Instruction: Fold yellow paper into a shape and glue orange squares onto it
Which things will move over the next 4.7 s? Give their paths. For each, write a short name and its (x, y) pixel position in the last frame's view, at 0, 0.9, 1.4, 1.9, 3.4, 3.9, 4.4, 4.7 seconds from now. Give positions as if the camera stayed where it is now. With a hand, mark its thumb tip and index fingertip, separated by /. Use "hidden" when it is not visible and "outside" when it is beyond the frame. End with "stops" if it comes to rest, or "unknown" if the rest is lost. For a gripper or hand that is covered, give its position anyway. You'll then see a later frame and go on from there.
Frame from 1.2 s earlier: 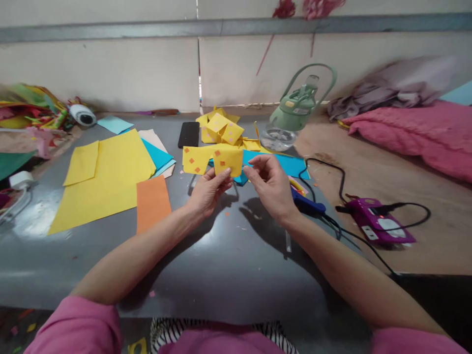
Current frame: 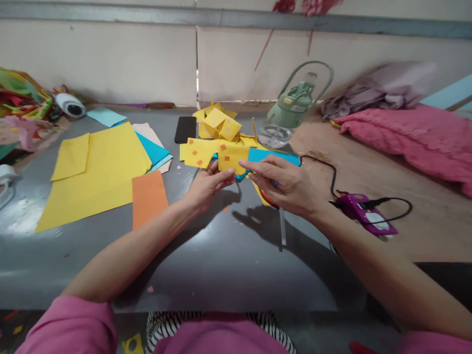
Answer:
folded yellow paper shape with orange squares: (216, 155) (223, 158) (217, 156) (212, 152) (213, 154) (213, 154) (210, 153) (206, 151)
blue hot glue gun: hidden hidden (280, 189) (290, 167) (261, 185) (259, 185) (275, 176) (278, 182)
left hand: (236, 170)/(234, 162) (237, 173)/(238, 168) (228, 164)/(225, 166) (224, 160)/(223, 161) (227, 167)/(229, 166) (228, 167)/(229, 165) (223, 163)/(224, 161) (221, 160)/(221, 158)
right hand: (251, 173)/(238, 167) (253, 158)/(258, 143) (287, 199)/(279, 181) (274, 177)/(268, 171) (242, 190)/(253, 191) (240, 191)/(252, 191) (259, 188)/(276, 182) (279, 195)/(289, 186)

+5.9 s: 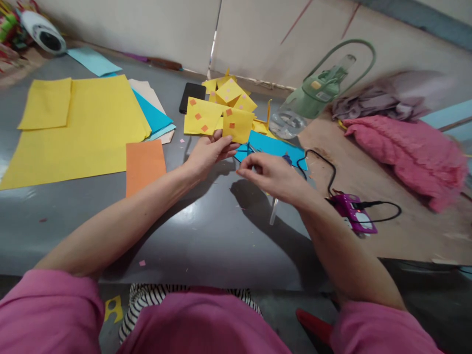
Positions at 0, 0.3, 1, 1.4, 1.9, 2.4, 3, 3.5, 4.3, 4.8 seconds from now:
folded yellow paper shape with orange squares: (220, 121) (227, 123) (230, 123) (225, 126) (229, 128) (234, 132) (239, 134) (245, 123) (243, 92) (243, 81)
small orange paper square: (238, 170) (242, 147) hidden hidden hidden hidden (253, 155) (258, 129) hidden hidden
left hand: (232, 136)/(233, 133) (236, 142)/(243, 138) (241, 147)/(246, 145) (237, 144)/(243, 138) (240, 146)/(244, 143) (245, 152)/(246, 146) (246, 154)/(248, 151) (251, 149)/(247, 143) (251, 175)/(250, 175) (251, 180)/(251, 179)
right hand: (238, 170)/(240, 175) (243, 146)/(245, 149) (245, 144)/(247, 147) (247, 156)/(245, 142) (242, 164)/(240, 143) (244, 161)/(243, 136) (262, 167)/(256, 142) (266, 130)/(264, 140) unknown

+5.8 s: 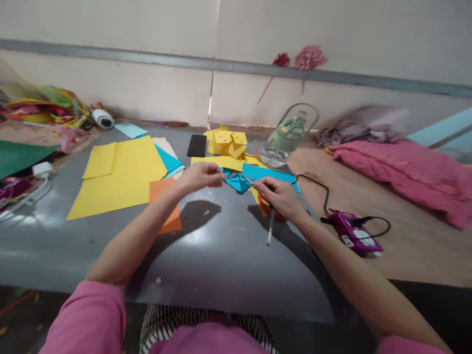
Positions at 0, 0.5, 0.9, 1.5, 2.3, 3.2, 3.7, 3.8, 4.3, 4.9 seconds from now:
orange paper strip: (166, 206) (166, 206) (166, 206) (166, 206) (220, 235) (206, 159) stops
large yellow paper sheet: (122, 176) (122, 176) (122, 176) (122, 176) (122, 176) (122, 176) (122, 176) (119, 174) (119, 173) (180, 207)
left hand: (226, 176)/(223, 180) (166, 171)/(164, 174) (163, 176)/(156, 170) (151, 179)/(144, 173) (187, 212)/(188, 200) (185, 159)/(182, 158) (150, 201)/(143, 194) (148, 198)/(147, 198) (124, 178)/(120, 182) (237, 218)/(227, 217)
right hand: (253, 181)/(254, 189) (253, 202)/(247, 200) (250, 205)/(243, 205) (250, 206)/(242, 204) (244, 213)/(236, 215) (255, 200)/(249, 198) (250, 206)/(244, 204) (251, 204)/(246, 201) (252, 205)/(246, 201) (241, 216)/(236, 194)

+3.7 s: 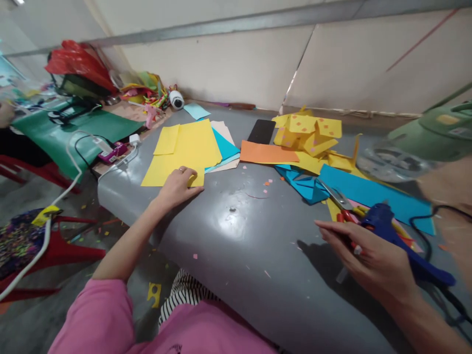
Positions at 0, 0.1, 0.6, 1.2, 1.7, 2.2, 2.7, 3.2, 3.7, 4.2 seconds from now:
large yellow paper sheet: (183, 154) (180, 155) (180, 154) (230, 202) (287, 201) (263, 205) (275, 242) (288, 224) (288, 213) (290, 211)
left hand: (201, 186)/(195, 178) (200, 182)/(198, 182) (183, 160)/(180, 162) (298, 237)/(284, 230) (234, 239)/(236, 239) (261, 262)/(262, 243) (218, 239)/(234, 241) (222, 207)/(212, 215) (216, 206)/(207, 211) (215, 210)/(208, 215)
right hand: (325, 230)/(315, 222) (326, 227)/(317, 219) (328, 228)/(319, 220) (304, 236)/(304, 206) (304, 244)/(294, 239) (310, 242)/(295, 241) (302, 238)/(292, 238) (300, 232)/(305, 239) (296, 238)/(308, 247) (293, 241)/(305, 248)

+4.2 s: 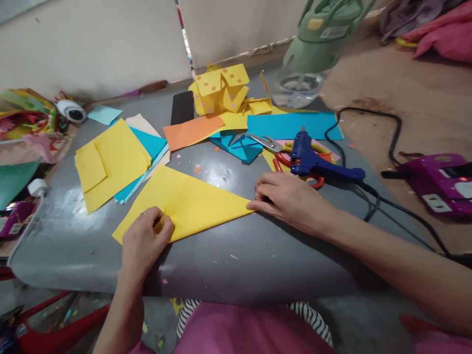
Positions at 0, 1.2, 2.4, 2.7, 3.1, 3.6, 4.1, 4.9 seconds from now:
large yellow paper sheet: (184, 204) (185, 205) (179, 201) (180, 197) (190, 191) (191, 195) stops
left hand: (166, 217)/(161, 226) (167, 208)/(189, 189) (217, 229)/(211, 191) (217, 235)/(213, 190) (216, 224)/(215, 188) (237, 203)/(201, 176) stops
right hand: (247, 203)/(260, 203) (247, 199)/(260, 202) (254, 226)/(246, 206) (267, 203)/(257, 196) (260, 202)/(266, 212) (264, 208)/(266, 215) (267, 217)/(254, 215) (271, 238)/(262, 209)

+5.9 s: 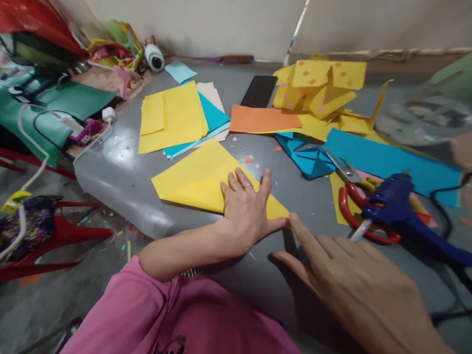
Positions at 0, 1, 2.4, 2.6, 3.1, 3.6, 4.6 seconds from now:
large yellow paper sheet: (210, 182) (207, 176) (225, 185) (225, 186) (224, 187) (226, 186) (221, 184)
left hand: (289, 219)/(265, 168) (257, 196)/(247, 162) (222, 170)/(234, 158) (223, 169)/(233, 162) (224, 169)/(233, 165) (225, 165)/(233, 167) (223, 168)/(229, 161)

